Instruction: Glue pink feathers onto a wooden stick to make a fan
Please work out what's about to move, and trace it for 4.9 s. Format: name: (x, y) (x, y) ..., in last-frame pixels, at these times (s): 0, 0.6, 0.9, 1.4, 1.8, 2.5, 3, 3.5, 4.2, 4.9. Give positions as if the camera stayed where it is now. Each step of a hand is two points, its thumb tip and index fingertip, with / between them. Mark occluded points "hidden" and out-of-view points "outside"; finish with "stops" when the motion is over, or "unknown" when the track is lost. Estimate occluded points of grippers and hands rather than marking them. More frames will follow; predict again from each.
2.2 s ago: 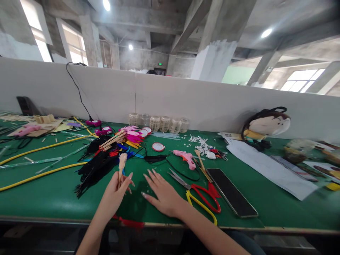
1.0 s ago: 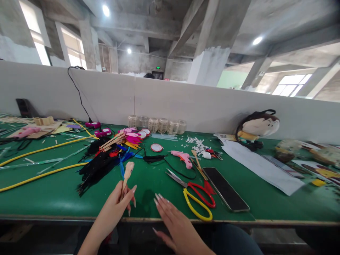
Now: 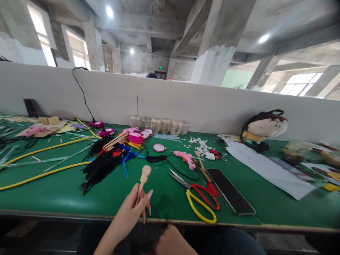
wooden fan handle with red tassel: (140, 190) (149, 190) (151, 192) (151, 195) (150, 192) (155, 192) (153, 194) (141, 183) (142, 182) (156, 189)
left hand: (150, 191)/(146, 200) (152, 190)/(153, 201) (154, 193)/(155, 205) (154, 193)/(151, 206) (153, 192)/(152, 202) (160, 189)/(155, 201) (157, 190)/(152, 202) (147, 178)/(146, 185) (146, 179)/(150, 187) (158, 189)/(160, 202)
right hand: (144, 245)/(148, 244) (150, 175)/(155, 175) (156, 174)/(157, 178) (159, 178)/(157, 178) (159, 175)/(161, 177) (161, 173)/(165, 177) (160, 177)/(159, 177) (148, 196)/(150, 200) (152, 199)/(162, 205) (165, 168)/(164, 174)

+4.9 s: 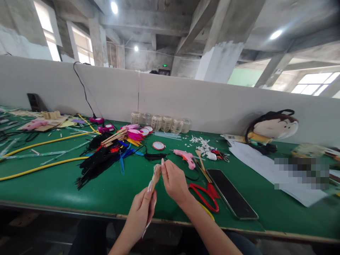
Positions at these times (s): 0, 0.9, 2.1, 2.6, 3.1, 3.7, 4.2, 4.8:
wooden fan handle with red tassel: (151, 187) (152, 187) (153, 189) (151, 189) (152, 188) (154, 185) (141, 178) (138, 183)
left hand: (153, 187)/(155, 201) (152, 187)/(159, 193) (153, 190)/(160, 200) (150, 191)/(155, 197) (151, 187)/(156, 196) (157, 182)/(157, 195) (143, 171)/(143, 185) (143, 173)/(148, 181)
right hand: (162, 166)/(161, 172) (163, 161)/(162, 174) (160, 166)/(159, 175) (160, 164)/(159, 175) (160, 161)/(157, 172) (162, 164)/(164, 175) (166, 163)/(160, 177) (149, 204)/(146, 213)

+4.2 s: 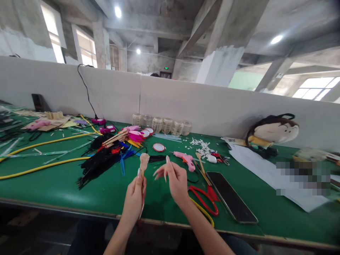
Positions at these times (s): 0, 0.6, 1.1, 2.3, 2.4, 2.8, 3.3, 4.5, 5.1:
wooden fan handle with red tassel: (141, 178) (138, 184) (149, 186) (146, 187) (146, 187) (144, 187) (144, 188) (146, 186) (148, 183)
left hand: (143, 172)/(142, 186) (143, 174)/(147, 182) (153, 181)/(160, 178) (133, 158)/(135, 161) (137, 157)/(136, 166) (138, 160)/(139, 168) (140, 158)/(140, 167) (142, 159)/(143, 165) (139, 155)/(143, 166)
right hand: (165, 165)/(159, 179) (148, 205)/(145, 214) (142, 199)/(139, 200) (140, 183)/(144, 191) (141, 184)/(144, 192) (143, 189)/(144, 195) (140, 186)/(142, 196) (143, 185)/(143, 193) (148, 180)/(146, 193)

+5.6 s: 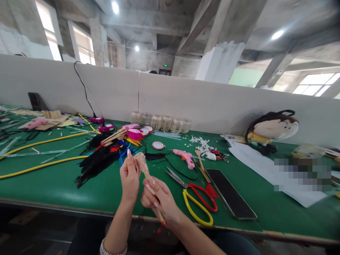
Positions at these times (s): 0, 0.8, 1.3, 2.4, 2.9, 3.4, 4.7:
wooden fan handle with red tassel: (149, 182) (149, 181) (144, 188) (148, 181) (151, 180) (156, 178) (166, 174)
left hand: (132, 153)/(135, 168) (138, 154)/(141, 160) (129, 159)/(137, 169) (137, 147)/(136, 164) (141, 155)/(141, 170) (149, 157)/(154, 168) (152, 189)/(156, 184)
right hand: (150, 178)/(147, 189) (148, 180)/(145, 190) (143, 187)/(142, 198) (147, 181)/(147, 195) (150, 180)/(148, 191) (156, 176)/(152, 186) (165, 167)/(164, 178)

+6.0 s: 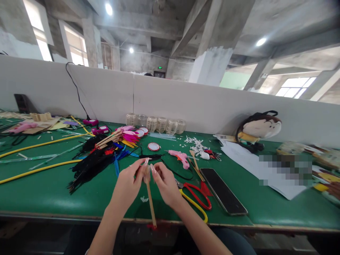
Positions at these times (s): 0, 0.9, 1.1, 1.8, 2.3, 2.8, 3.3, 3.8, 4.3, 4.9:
wooden fan handle with red tassel: (149, 193) (152, 196) (153, 196) (155, 190) (155, 187) (159, 189) (159, 189) (158, 184) (154, 183) (149, 174)
left hand: (145, 166)/(148, 160) (150, 173)/(147, 165) (149, 172)/(146, 165) (155, 176)/(157, 182) (156, 177)/(155, 182) (153, 169)/(154, 176) (160, 173)/(160, 180) (162, 175)/(160, 175) (155, 181)/(161, 182) (154, 168)/(158, 174)
right hand: (151, 169)/(152, 174) (152, 171)/(155, 180) (155, 168)/(155, 179) (160, 168)/(157, 182) (159, 169)/(161, 185) (164, 169)/(163, 186) (161, 166)/(160, 181) (159, 166)/(163, 179) (163, 164)/(161, 180) (163, 165)/(162, 182)

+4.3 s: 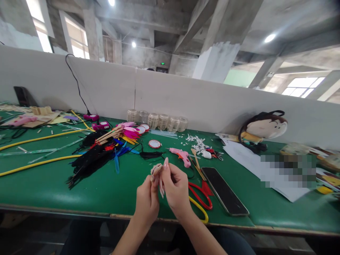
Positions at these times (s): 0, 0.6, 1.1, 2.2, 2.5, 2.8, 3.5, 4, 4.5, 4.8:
wooden fan handle with red tassel: (155, 181) (150, 172) (148, 172) (146, 186) (150, 189) (149, 188) (141, 190) (115, 192) (127, 198) (141, 193)
left hand: (156, 179)/(162, 181) (155, 166)/(159, 172) (151, 168)/(154, 177) (146, 184)/(150, 180) (151, 186)/(156, 194) (152, 185)/(155, 192) (145, 182)/(146, 188) (123, 177)/(130, 183) (141, 180)/(140, 189) (148, 176)/(144, 191)
right hand: (165, 162)/(162, 179) (165, 163)/(163, 181) (164, 164)/(165, 176) (156, 167)/(160, 175) (160, 168)/(157, 174) (158, 168)/(156, 175) (155, 166)/(156, 178) (126, 221)/(132, 220) (147, 233)/(155, 240) (188, 163)/(191, 166)

